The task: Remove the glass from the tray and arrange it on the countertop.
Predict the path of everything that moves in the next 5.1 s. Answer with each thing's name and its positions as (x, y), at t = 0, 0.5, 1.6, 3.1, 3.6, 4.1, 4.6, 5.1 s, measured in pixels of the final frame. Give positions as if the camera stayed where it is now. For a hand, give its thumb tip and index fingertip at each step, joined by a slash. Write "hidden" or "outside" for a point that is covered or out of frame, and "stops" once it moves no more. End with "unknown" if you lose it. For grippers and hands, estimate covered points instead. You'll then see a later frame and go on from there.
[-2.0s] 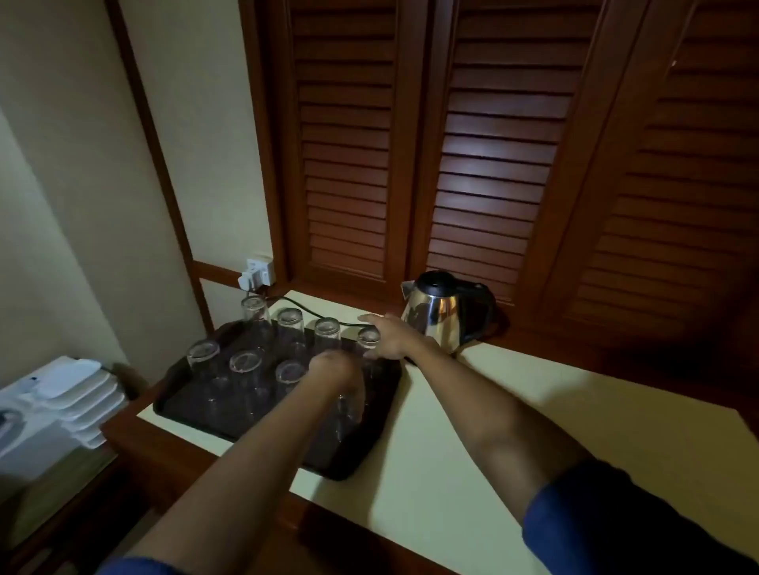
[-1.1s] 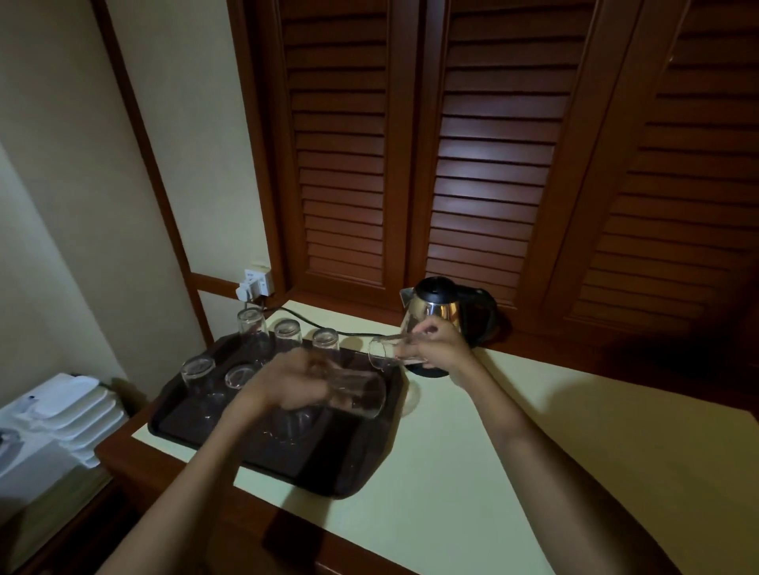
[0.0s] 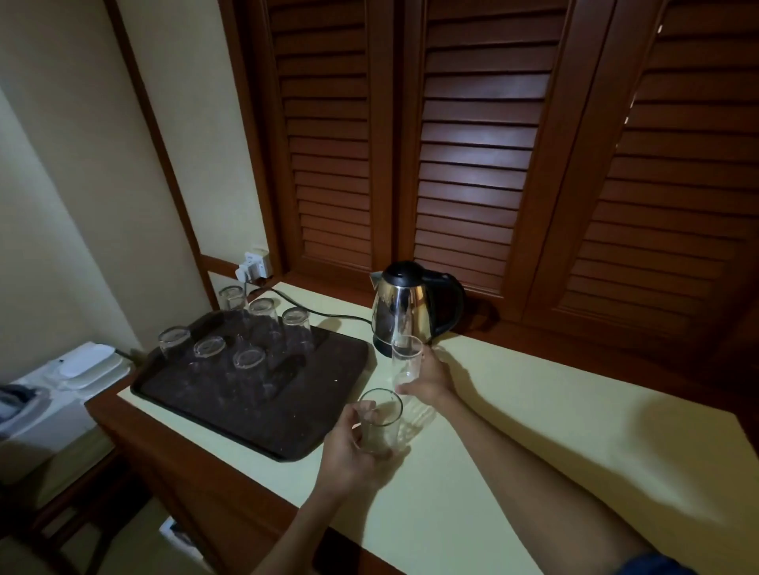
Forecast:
clear drinking glass: (253, 375) (253, 375) (273, 364) (466, 452) (491, 479) stops
clear drinking glass: (298, 331) (298, 331) (307, 319) (483, 386) stops
clear drinking glass: (215, 362) (215, 362) (215, 362) (215, 362) (215, 362) (215, 362) (218, 366) (239, 351)
clear drinking glass: (264, 320) (264, 320) (264, 320) (264, 320) (264, 320) (264, 320) (270, 325) (303, 317)
left hand: (404, 461)/(377, 415) (254, 363)/(257, 335) (270, 348)/(259, 332) (508, 509)/(471, 457) (336, 386)/(369, 353) (226, 344)/(227, 319) (224, 362)/(227, 343) (247, 347)/(239, 328)
right hand: (395, 394)/(415, 353) (314, 328)/(306, 315) (300, 325)/(312, 309) (467, 408)/(485, 382) (437, 344)/(423, 320) (254, 316)/(252, 292) (252, 325)/(263, 302) (287, 318)/(295, 295)

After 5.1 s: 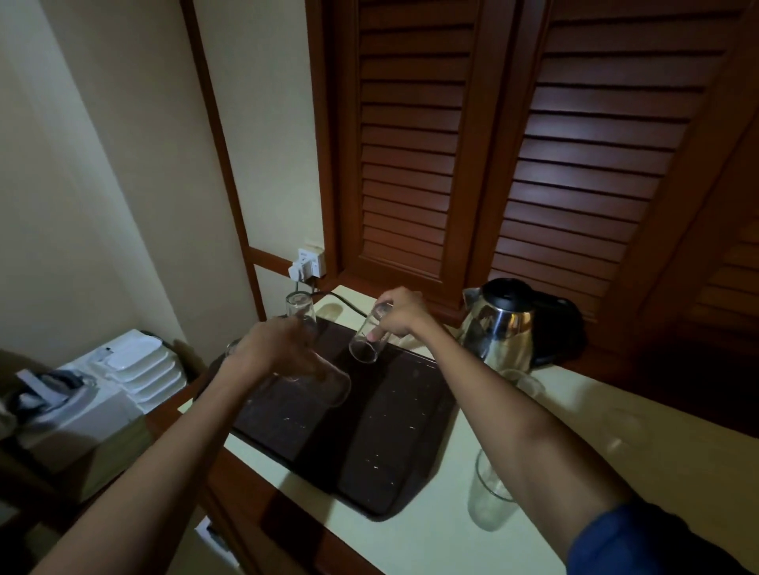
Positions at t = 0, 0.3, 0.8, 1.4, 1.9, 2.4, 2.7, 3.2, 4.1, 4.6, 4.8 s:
clear drinking glass: (320, 379) (368, 358) outside outside outside stops
clear drinking glass: (372, 332) (421, 308) outside outside stops
clear drinking glass: (239, 358) (239, 358) (239, 358) (239, 358) (239, 358) (239, 358) (239, 358) (248, 374) (288, 351) (522, 423) outside
clear drinking glass: (301, 312) (301, 312) (301, 312) (301, 312) (301, 312) (301, 312) (301, 312) (292, 308) (345, 315) (563, 325) outside
left hand: (331, 376)/(317, 349) (361, 369)/(356, 354) outside outside outside (378, 417)/(390, 386) (261, 379)/(239, 344) (256, 375)/(247, 344) (280, 338)/(286, 350) (565, 476)/(537, 429) outside
right hand: (369, 339)/(374, 311) (429, 322)/(435, 304) outside (756, 550)/(753, 494) outside (466, 371)/(443, 356) (324, 339)/(314, 326) (282, 327)/(287, 283) (340, 326)/(369, 306) (559, 341)/(547, 337) outside/(743, 373)

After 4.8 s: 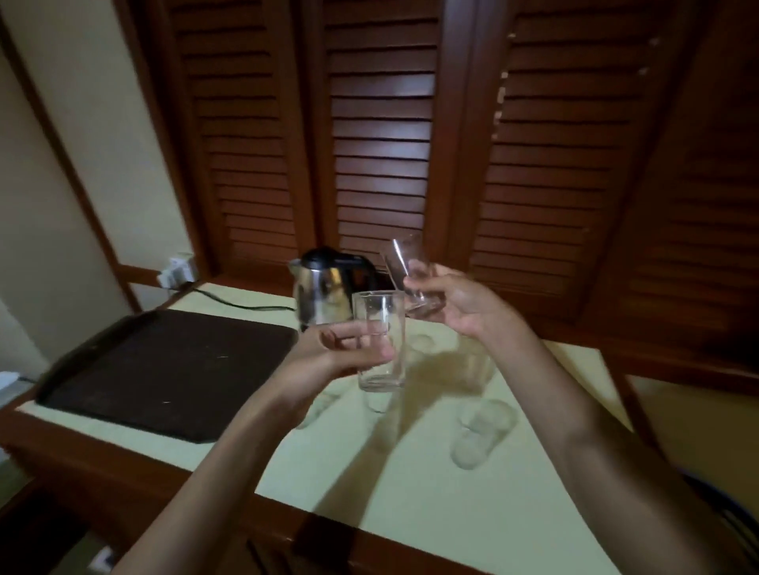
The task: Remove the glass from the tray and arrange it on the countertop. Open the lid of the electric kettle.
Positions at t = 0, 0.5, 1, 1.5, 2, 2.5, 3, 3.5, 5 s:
clear drinking glass: (379, 340) (556, 433) (566, 449) (558, 445) stops
clear drinking glass: (413, 276) (554, 359) (557, 377) (543, 367) stops
steel electric kettle with black handle: (324, 292) (324, 292) (324, 292) (324, 292) (324, 292) (312, 293) (312, 290) (324, 232) (331, 449)
left hand: (395, 364)/(390, 335) (574, 476)/(550, 428) (583, 491)/(557, 446) (418, 318)/(429, 295) (291, 241)/(306, 246) (310, 249)/(316, 248) (308, 241)/(312, 244) (316, 173)/(329, 159) (284, 415)/(269, 357)
right hand: (401, 289)/(403, 269) (536, 382)/(549, 349) (541, 403)/(556, 373) (497, 312)/(485, 297) (337, 256)/(357, 252) (329, 266)/(335, 271) (324, 259)/(335, 260) (335, 193)/(347, 199) (332, 406)/(371, 415)

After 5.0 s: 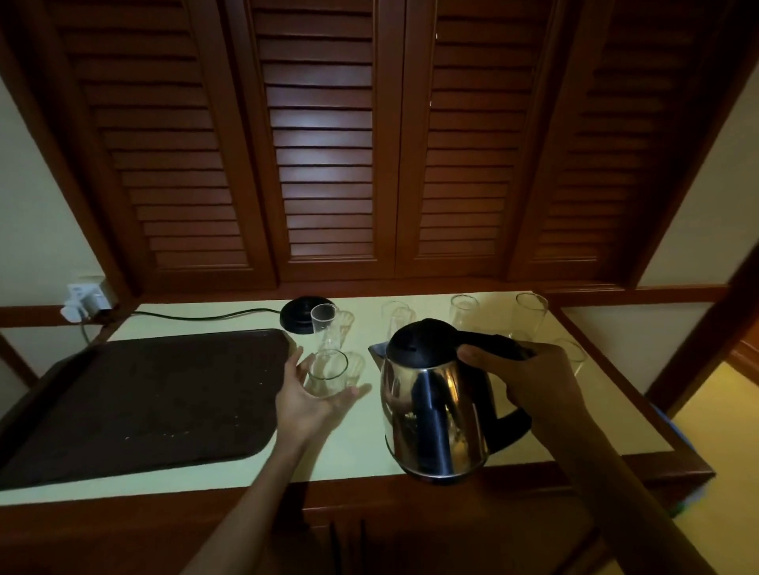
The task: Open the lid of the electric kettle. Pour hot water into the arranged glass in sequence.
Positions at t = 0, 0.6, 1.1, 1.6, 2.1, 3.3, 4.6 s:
wide clear drinking glass: (327, 376) (331, 380) (326, 404) (329, 411) (336, 411) (342, 407) (340, 404)
steel electric kettle with black handle: (432, 401) (424, 403) (407, 414) (411, 416) (423, 416) (432, 407) (429, 411)
left hand: (364, 391)/(306, 351) (356, 399)/(343, 376) (360, 422)/(341, 390) (365, 427)/(346, 394) (365, 430)/(350, 400) (372, 428)/(355, 396) (361, 430)/(353, 392)
right hand: (466, 352)/(478, 357) (453, 353)/(461, 344) (418, 363)/(432, 359) (403, 365)/(434, 364) (398, 366)/(441, 364) (404, 352)/(442, 347) (420, 355)/(455, 359)

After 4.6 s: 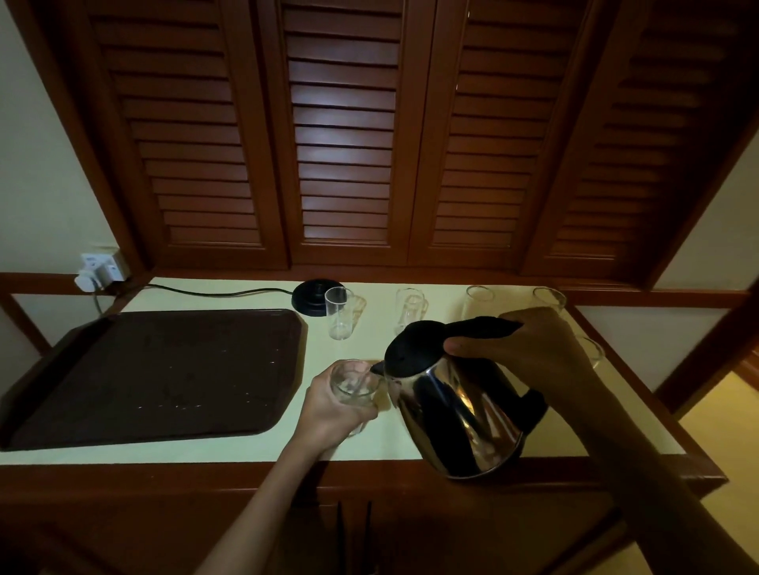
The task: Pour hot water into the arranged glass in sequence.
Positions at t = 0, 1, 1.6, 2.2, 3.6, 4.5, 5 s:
wide clear drinking glass: (353, 388) (356, 365) stops
clear drinking glass: hidden (435, 364) (435, 364) (447, 377) (478, 405) stops
steel electric kettle with black handle: (448, 400) (543, 397) (601, 407) (620, 411) (625, 411) (641, 405) (646, 409)
left hand: (374, 415)/(367, 376) (407, 381)/(349, 338) (466, 376)/(407, 346) (461, 391)/(452, 376) (489, 430)/(489, 406) (491, 433)/(490, 411) (493, 436)/(495, 411)
right hand: (444, 342)/(477, 349) (577, 352)/(591, 365) (637, 361)/(621, 365) (651, 366)/(634, 368) (612, 366)/(621, 366) (617, 356)/(631, 359) (626, 361)/(613, 343)

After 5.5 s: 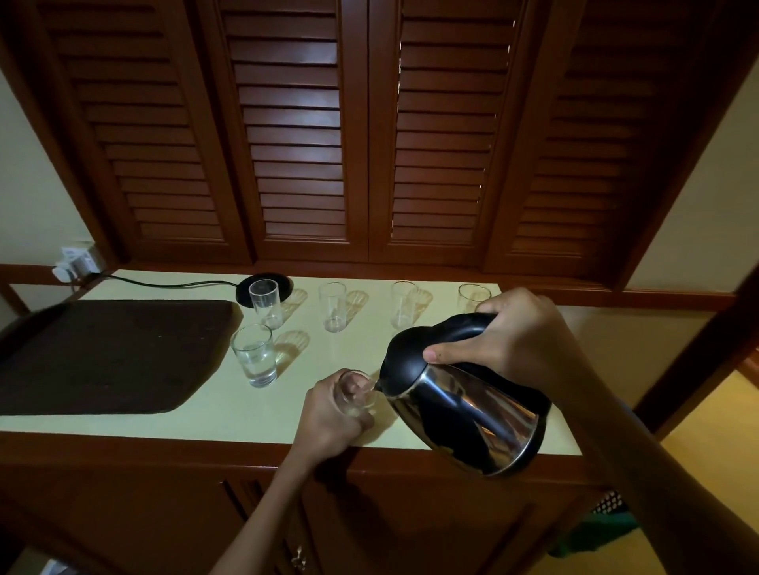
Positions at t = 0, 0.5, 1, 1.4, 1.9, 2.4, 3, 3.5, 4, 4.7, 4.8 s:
clear drinking glass: (353, 395) (359, 393) (358, 390) (347, 386) (328, 352) (334, 353) (337, 361) stops
clear drinking glass: hidden hidden hidden hidden hidden (412, 355) (412, 355) (414, 356) (419, 381) (416, 398) (416, 398)
steel electric kettle with black handle: (457, 401) (462, 399) (454, 398) (442, 391) (451, 384) (494, 394) (531, 403) (540, 409) (533, 414) (517, 417) (517, 417)
left hand: (370, 424)/(369, 397) (378, 419)/(375, 394) (377, 415)/(374, 391) (362, 408)/(365, 386) (351, 367)/(338, 341) (366, 375)/(314, 330) (435, 372)/(375, 338) (425, 369)/(416, 360) (436, 405)/(429, 383) (421, 426)/(420, 408) (423, 426)/(422, 407)
right hand: (421, 351)/(464, 341) (433, 349)/(485, 338) (427, 346)/(471, 327) (443, 341)/(471, 336) (478, 350)/(489, 351) (527, 360)/(531, 355) (575, 364)/(576, 365) (580, 370)/(578, 368) (563, 360)/(558, 353) (512, 371)/(528, 346) (504, 371)/(529, 346)

